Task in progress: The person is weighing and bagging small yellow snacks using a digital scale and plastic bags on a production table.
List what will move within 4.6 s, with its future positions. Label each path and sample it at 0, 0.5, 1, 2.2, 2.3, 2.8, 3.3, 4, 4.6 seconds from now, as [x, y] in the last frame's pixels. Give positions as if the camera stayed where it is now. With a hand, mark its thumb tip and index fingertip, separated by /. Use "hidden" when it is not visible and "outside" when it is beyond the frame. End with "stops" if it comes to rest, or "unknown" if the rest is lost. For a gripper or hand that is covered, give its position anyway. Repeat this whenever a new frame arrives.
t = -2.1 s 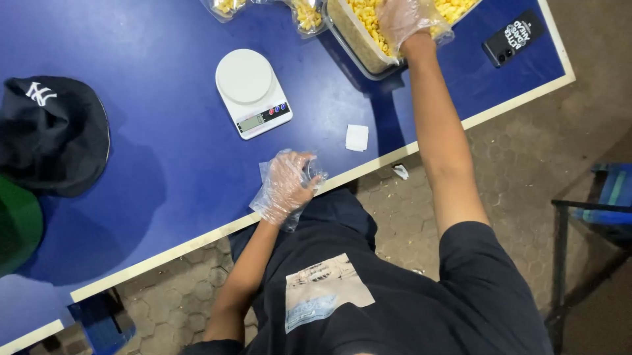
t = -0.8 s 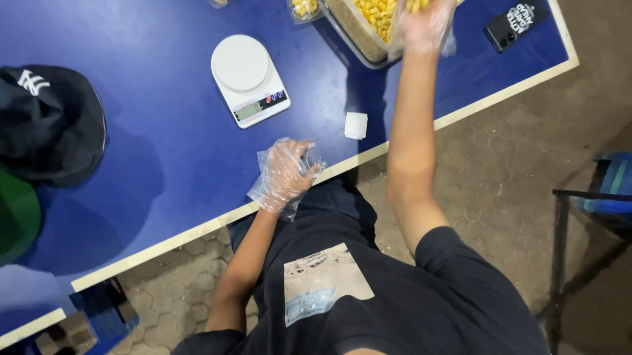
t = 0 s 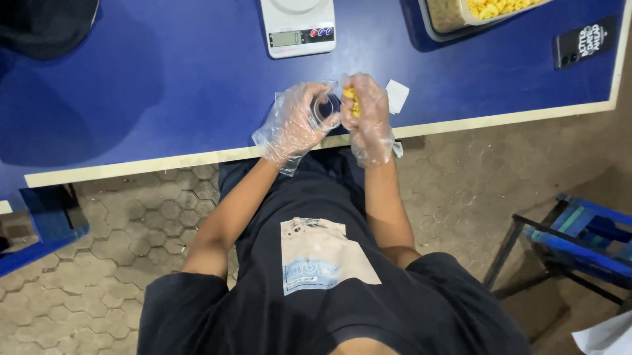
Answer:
small clear plastic bag: [325, 106] [314, 105] stops
handful of yellow snacks: [352, 100] [355, 94] [340, 107] [350, 95] [353, 97] [345, 106] [360, 105] [339, 111] [340, 114]
left hand: [344, 115]/[327, 92] [336, 110]/[322, 101] [335, 112]/[322, 98] [334, 106]/[324, 93] [334, 106]/[324, 93] [329, 107]/[321, 93] [331, 108]/[324, 95] stops
right hand: [357, 77]/[346, 86] [361, 75]/[352, 82] [343, 86]/[333, 91] [352, 78]/[344, 80] [354, 80]/[347, 81] [347, 82]/[335, 93] [363, 85]/[350, 86] [327, 99]/[321, 102] [328, 94]/[319, 87]

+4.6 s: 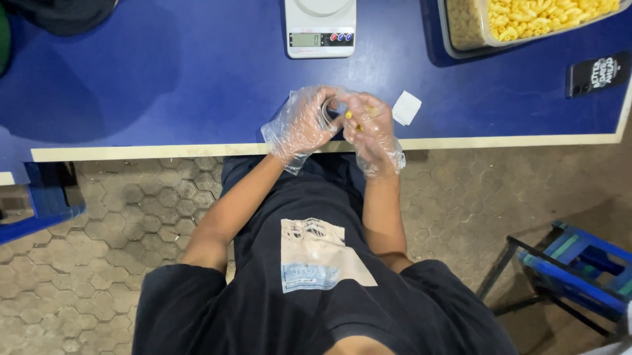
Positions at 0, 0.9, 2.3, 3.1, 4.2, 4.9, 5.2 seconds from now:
handful of yellow snacks: [357, 118] [372, 110] [357, 132] [362, 130] hidden [377, 116] [386, 119]
single yellow snack piece: hidden hidden [385, 99] [385, 99] [385, 99] [348, 108] hidden
right hand: [348, 98]/[339, 90] [379, 92]/[372, 82] [349, 112]/[341, 104] [357, 115]/[340, 110] [392, 94]/[398, 92] [360, 101]/[357, 94] [398, 99]/[384, 98]

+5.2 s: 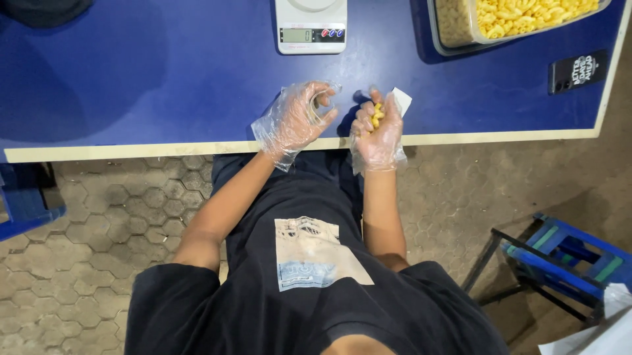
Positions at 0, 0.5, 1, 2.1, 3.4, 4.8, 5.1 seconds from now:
handful of yellow snacks: [377, 115] [350, 131] [365, 110] [347, 114] [342, 120] [358, 109] [362, 107]
right hand: [388, 96]/[375, 95] [341, 107]/[331, 90] [371, 93]/[363, 84] [347, 98]/[342, 76] [337, 113]/[328, 95] [369, 93]/[362, 79] [361, 93]/[360, 74]

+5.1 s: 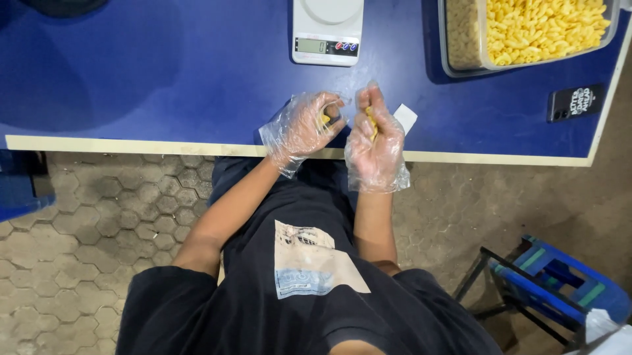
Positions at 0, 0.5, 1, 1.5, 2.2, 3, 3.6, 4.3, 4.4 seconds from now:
small clear plastic bag: [330, 114] [330, 113] [330, 112] [329, 115] [329, 112] [327, 116] [329, 114] [255, 97] [256, 96]
handful of yellow snacks: [371, 121] [357, 126] [367, 115] [344, 116] [327, 115] [328, 118] [329, 115] [253, 97] [254, 98]
single yellow snack piece: hidden hidden hidden hidden hidden [308, 79] [308, 79] [308, 79] [294, 88]
left hand: [346, 120]/[344, 105] [346, 120]/[342, 106] [346, 119]/[343, 104] [343, 122]/[340, 108] [346, 120]/[342, 101] [343, 121]/[338, 105] [345, 120]/[336, 102] [270, 85]/[258, 78] [274, 85]/[260, 76]
right hand: [372, 108]/[372, 90] [360, 105]/[363, 83] [372, 106]/[372, 88] [348, 115]/[348, 99] [383, 111]/[384, 96] [345, 115]/[343, 96] [343, 122]/[343, 94] [299, 97]/[314, 74] [288, 99]/[298, 86]

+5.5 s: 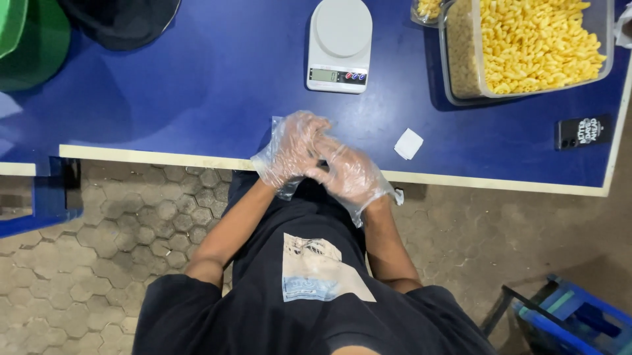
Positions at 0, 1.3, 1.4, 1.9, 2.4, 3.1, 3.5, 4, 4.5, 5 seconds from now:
small clear plastic bag: [301, 143] [352, 21] [354, 23] [354, 23] hidden hidden hidden hidden [368, 29] [429, 73]
handful of yellow snacks: hidden hidden hidden [347, 27] hidden hidden hidden hidden hidden [405, 84]
left hand: [339, 167]/[331, 125] [396, 56]/outside [408, 50]/outside [326, 315]/[359, 313] [374, 288]/[379, 291] [361, 250]/[369, 260] [387, 269]/[391, 280] unknown
right hand: [300, 167]/[308, 143] [366, 124]/[356, 117] [373, 121]/[361, 115] [374, 115]/[364, 112] [367, 123]/[358, 121] [376, 116]/[364, 115] [377, 118]/[366, 116] [382, 118]/[372, 120] [383, 117]/[375, 116] [392, 118]/[378, 132]

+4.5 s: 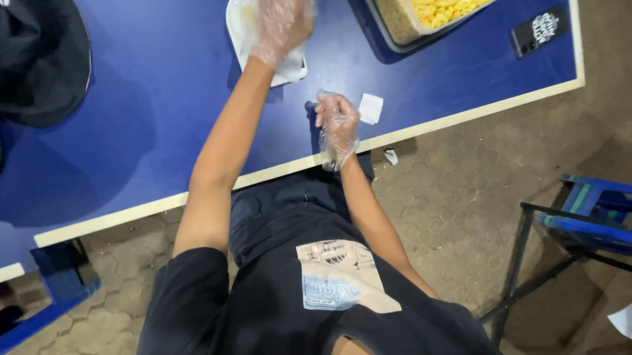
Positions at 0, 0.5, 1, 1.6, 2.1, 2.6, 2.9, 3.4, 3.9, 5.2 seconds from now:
small clear plastic bag: [272, 18] [341, 43] [341, 50] [347, 38] [347, 42] [343, 59] [340, 72] [338, 71] [336, 69] [261, 4]
handful of yellow snacks: hidden [335, 54] [335, 63] [337, 53] [337, 54] [335, 71] [333, 79] [332, 78] [334, 74] [253, 9]
pinch of yellow snacks: hidden hidden hidden hidden hidden [373, 34] [356, 46] [344, 60] [335, 70] [268, 5]
left hand: [333, 7]/outside [364, 55]/[347, 5] [355, 57]/[347, 27] [360, 43]/[352, 16] [358, 48]/[349, 21] [356, 67]/[348, 41] [352, 78]/[342, 58] [355, 80]/[344, 58] [350, 79]/[340, 55] [219, 53]/[178, 20]
right hand: [326, 96]/[319, 97] [334, 94]/[327, 112] [350, 92]/[336, 97] outside outside [374, 35]/[383, 26] [358, 52]/[368, 44] [348, 55]/[356, 49] [384, 41]/[375, 34] [333, 43]/[326, 42]

